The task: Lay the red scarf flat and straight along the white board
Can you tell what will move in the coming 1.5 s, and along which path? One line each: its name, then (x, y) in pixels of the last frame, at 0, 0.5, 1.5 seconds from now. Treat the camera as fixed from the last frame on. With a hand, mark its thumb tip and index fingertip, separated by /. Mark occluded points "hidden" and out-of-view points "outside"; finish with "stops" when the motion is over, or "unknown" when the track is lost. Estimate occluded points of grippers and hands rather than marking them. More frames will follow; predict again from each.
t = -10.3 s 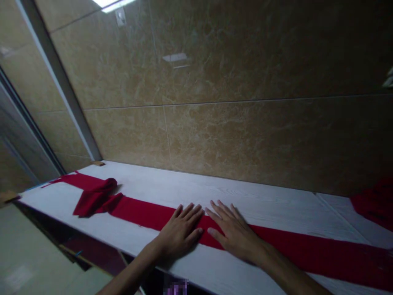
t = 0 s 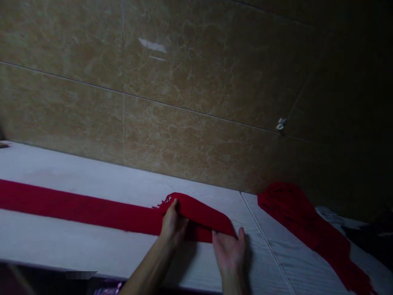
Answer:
long red fringed scarf: (126, 217) (130, 217) (139, 213)
left hand: (181, 200)/(185, 198) (168, 202)/(172, 201) (140, 199)/(145, 198)
right hand: (240, 224)/(227, 217) (241, 227)/(223, 214) (244, 232)/(228, 221)

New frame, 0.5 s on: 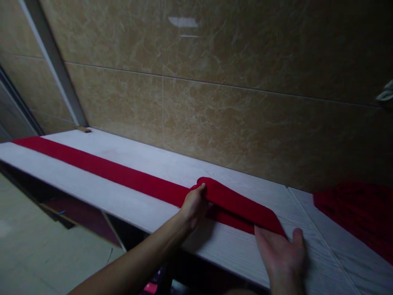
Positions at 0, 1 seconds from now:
left hand: (206, 185)/(211, 185) (180, 179)/(185, 178)
right hand: (293, 226)/(266, 207) (297, 233)/(273, 215)

